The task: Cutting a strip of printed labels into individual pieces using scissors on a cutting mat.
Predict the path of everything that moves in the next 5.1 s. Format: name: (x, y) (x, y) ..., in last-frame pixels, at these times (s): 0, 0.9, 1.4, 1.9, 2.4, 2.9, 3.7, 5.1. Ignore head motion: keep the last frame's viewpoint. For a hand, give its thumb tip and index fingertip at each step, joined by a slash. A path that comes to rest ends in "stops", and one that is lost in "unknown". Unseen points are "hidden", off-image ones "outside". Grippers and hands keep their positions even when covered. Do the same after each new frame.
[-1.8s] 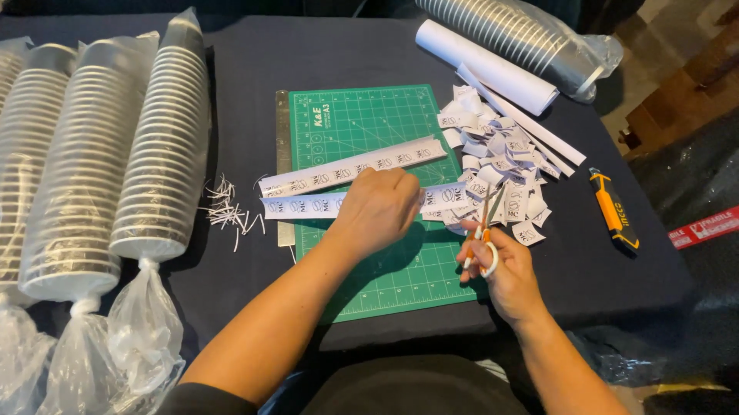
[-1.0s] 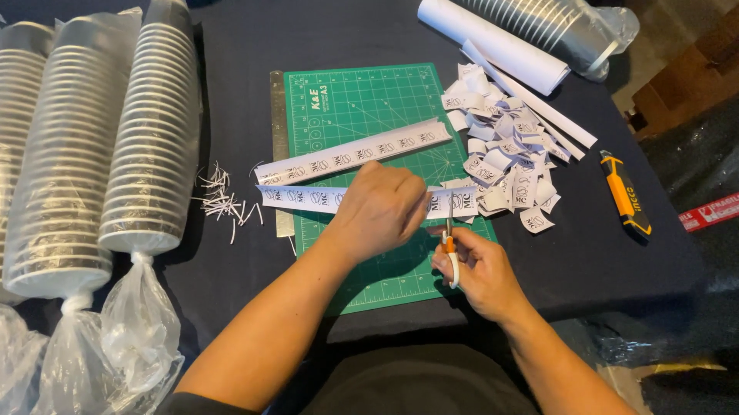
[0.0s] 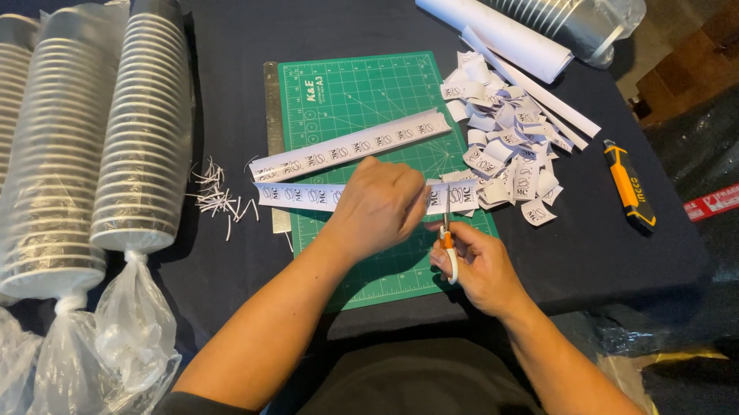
orange and white scissors: (448, 236) (445, 235) (445, 235) (475, 215) (486, 209) (446, 239) stops
right hand: (430, 250)/(429, 238) (430, 253)/(428, 234) (428, 255)/(429, 238) (456, 225)/(451, 213) (467, 222)/(467, 208) (432, 255)/(426, 237) stops

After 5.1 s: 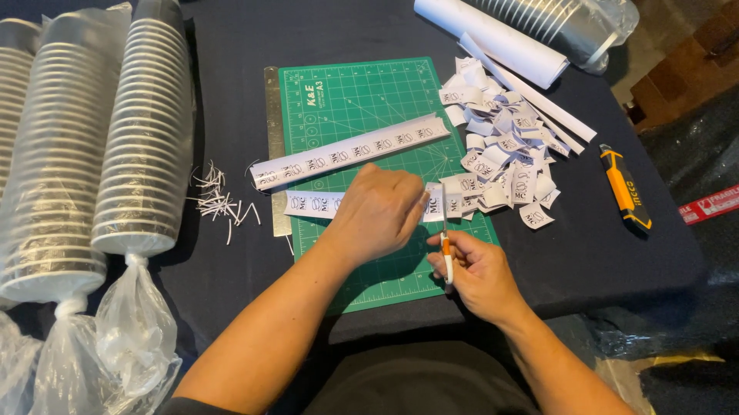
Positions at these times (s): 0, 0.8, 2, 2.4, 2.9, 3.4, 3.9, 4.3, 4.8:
orange and white scissors: (446, 242) (472, 242) (446, 244) (446, 244) (445, 244) (445, 245) (490, 211) (479, 236) (447, 245)
printed paper label strip: (365, 204) (386, 197) (395, 208) (395, 208) (395, 209) (381, 208) (392, 215) (396, 197) (403, 208)
left hand: (422, 196)/(413, 204) (413, 186)/(400, 196) (423, 197)/(409, 211) (423, 198)/(409, 211) (423, 197)/(410, 210) (422, 198)/(411, 210) (440, 211)/(423, 213) (416, 188)/(404, 197) (424, 197)/(411, 209)
right hand: (428, 259)/(428, 244) (457, 261)/(449, 238) (429, 261)/(425, 247) (429, 261)/(427, 246) (428, 262)/(427, 245) (430, 261)/(430, 248) (457, 223)/(468, 205) (463, 249)/(454, 235) (430, 262)/(426, 245)

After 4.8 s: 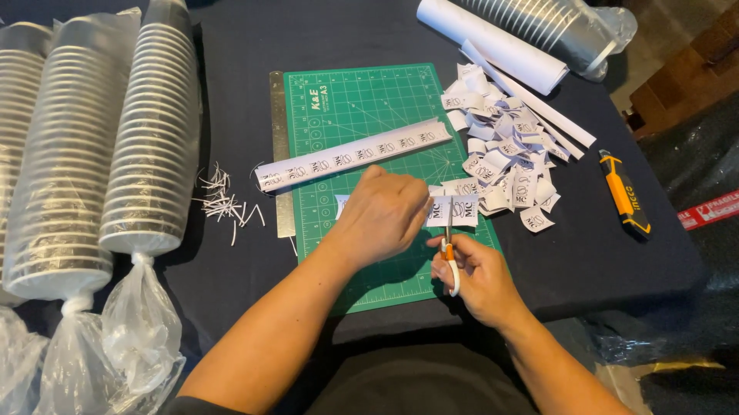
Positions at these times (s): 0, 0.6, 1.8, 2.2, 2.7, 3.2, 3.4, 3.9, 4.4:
orange and white scissors: (449, 247) (449, 248) (446, 247) (455, 239) (498, 203) (448, 247) (446, 245) stops
printed paper label strip: (406, 210) (408, 209) (393, 208) (395, 206) (417, 205) stops
right hand: (432, 264)/(428, 247) (433, 263)/(429, 248) (431, 261)/(431, 247) (437, 255)/(437, 242) (472, 210)/(477, 195) (432, 264)/(426, 242) stops

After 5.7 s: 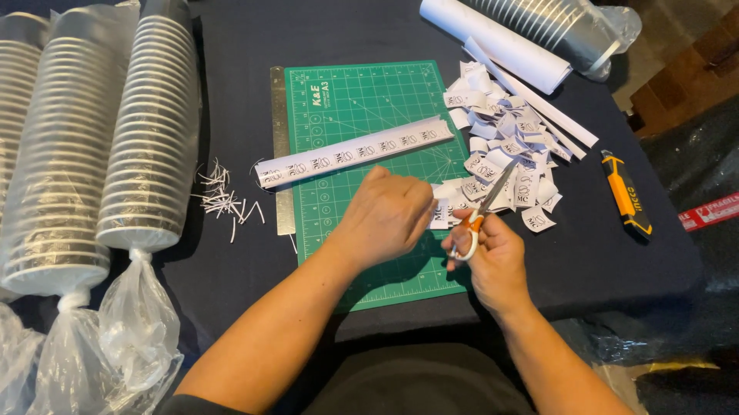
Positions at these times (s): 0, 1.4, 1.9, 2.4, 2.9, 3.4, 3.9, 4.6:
orange and white scissors: (477, 218) (452, 245) (451, 246) (451, 246) (449, 247) (457, 243) (447, 247) (441, 237)
printed paper label strip: (416, 212) (439, 209) (439, 209) (439, 209) (437, 209) (428, 210) (434, 202) (440, 198)
left hand: (431, 201)/(420, 211) (425, 205)/(415, 212) (425, 204)/(416, 214) (424, 202)/(415, 214) (423, 200)/(415, 215) (425, 203)/(415, 216) (425, 201)/(433, 189) (430, 198)/(434, 202)
right hand: (454, 230)/(454, 217) (437, 261)/(432, 245) (434, 261)/(433, 247) (435, 262)/(435, 248) (432, 262)/(434, 251) (438, 260)/(437, 248) (433, 263)/(429, 248) (425, 250)/(423, 236)

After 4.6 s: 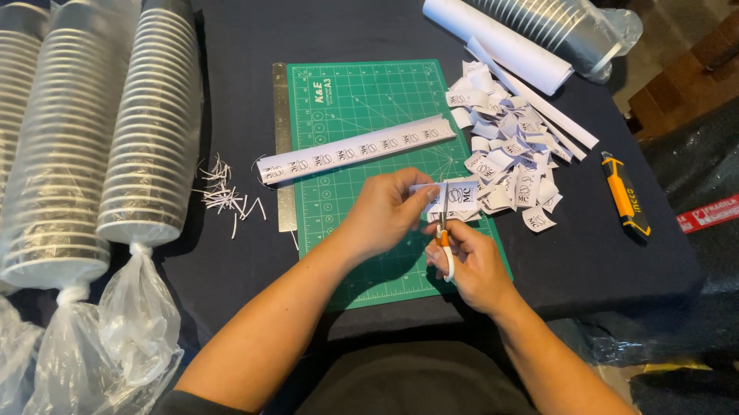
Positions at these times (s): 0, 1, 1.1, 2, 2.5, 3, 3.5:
orange and white scissors: (445, 235) (442, 235) (442, 235) (440, 236) (475, 227) (495, 222) (471, 206)
printed paper label strip: (445, 196) (440, 195) (440, 195) (423, 196) (422, 191) (441, 191) (426, 234)
left hand: (436, 195)/(439, 200) (425, 190)/(431, 195) (425, 190)/(431, 195) (425, 193)/(432, 197) (412, 190)/(425, 190) (439, 203)/(442, 197) (435, 237)/(427, 248)
right hand: (429, 248)/(426, 234) (425, 249)/(425, 235) (425, 249)/(425, 235) (424, 252)/(426, 241) (457, 240)/(453, 235) (463, 229)/(470, 215) (442, 223)/(450, 201)

